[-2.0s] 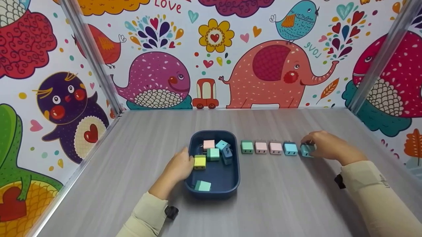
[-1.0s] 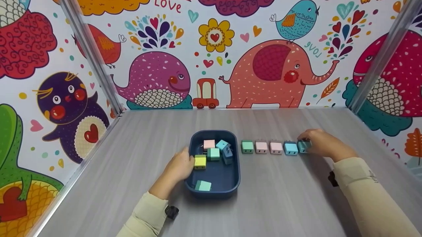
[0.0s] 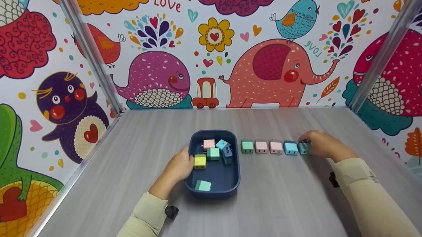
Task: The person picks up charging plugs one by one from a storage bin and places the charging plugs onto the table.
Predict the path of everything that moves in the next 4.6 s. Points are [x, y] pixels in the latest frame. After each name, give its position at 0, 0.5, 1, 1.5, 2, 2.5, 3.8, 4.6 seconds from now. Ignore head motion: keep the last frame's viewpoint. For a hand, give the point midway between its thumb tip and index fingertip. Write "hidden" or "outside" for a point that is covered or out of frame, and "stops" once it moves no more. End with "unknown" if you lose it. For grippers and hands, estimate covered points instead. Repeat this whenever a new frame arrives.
right hand: [299, 151] [301, 152] [301, 152] [301, 152] [301, 151] [296, 147] [254, 151] [220, 171]

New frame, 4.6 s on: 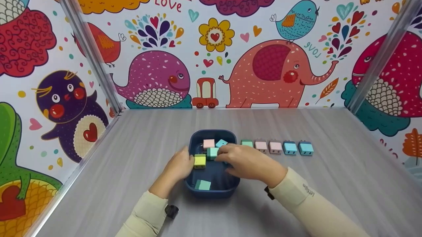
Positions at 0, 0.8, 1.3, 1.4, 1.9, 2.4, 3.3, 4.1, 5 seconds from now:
mint green charging plug: [203, 186] [203, 186] [205, 185] [205, 185] [213, 176] [214, 175] [213, 177] [215, 173] [223, 164]
right hand: [220, 170] [204, 186] [203, 188] [205, 186] [214, 176] [212, 177] [213, 178] [213, 175] [220, 169]

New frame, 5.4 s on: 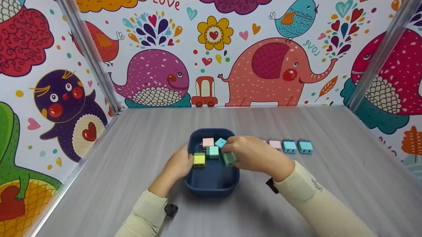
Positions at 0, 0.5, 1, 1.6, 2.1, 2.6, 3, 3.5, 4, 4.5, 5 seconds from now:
mint green charging plug: [229, 158] [239, 153] [248, 150] [249, 152] [248, 153] [247, 155] [248, 156] stops
right hand: [227, 164] [236, 158] [244, 157] [246, 158] stops

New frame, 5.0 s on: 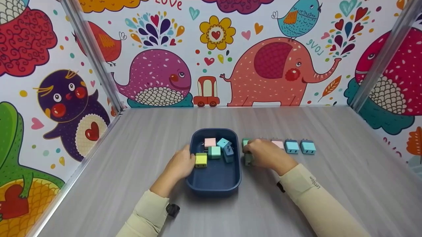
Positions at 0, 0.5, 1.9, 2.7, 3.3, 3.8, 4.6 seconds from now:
blue charging plug: [229, 154] [229, 154] [229, 154] [229, 154] [227, 155] [226, 160] [222, 166]
right hand: [246, 161] [247, 161] [233, 152] [221, 152] [223, 156] [222, 159] [215, 166]

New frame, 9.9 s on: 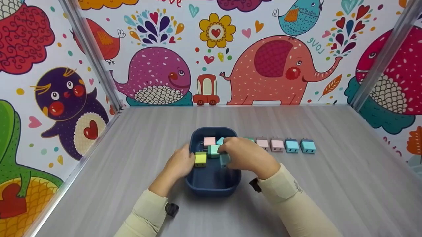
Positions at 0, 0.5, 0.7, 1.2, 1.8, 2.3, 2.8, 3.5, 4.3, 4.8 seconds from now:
blue charging plug: [225, 161] [230, 157] [233, 156] [239, 153] [249, 149] [260, 147] [263, 150] [265, 152] [265, 156] [265, 158]
right hand: [223, 164] [227, 161] [230, 160] [235, 156] [247, 152] [257, 151] [260, 153] [261, 154] [262, 158] [262, 160]

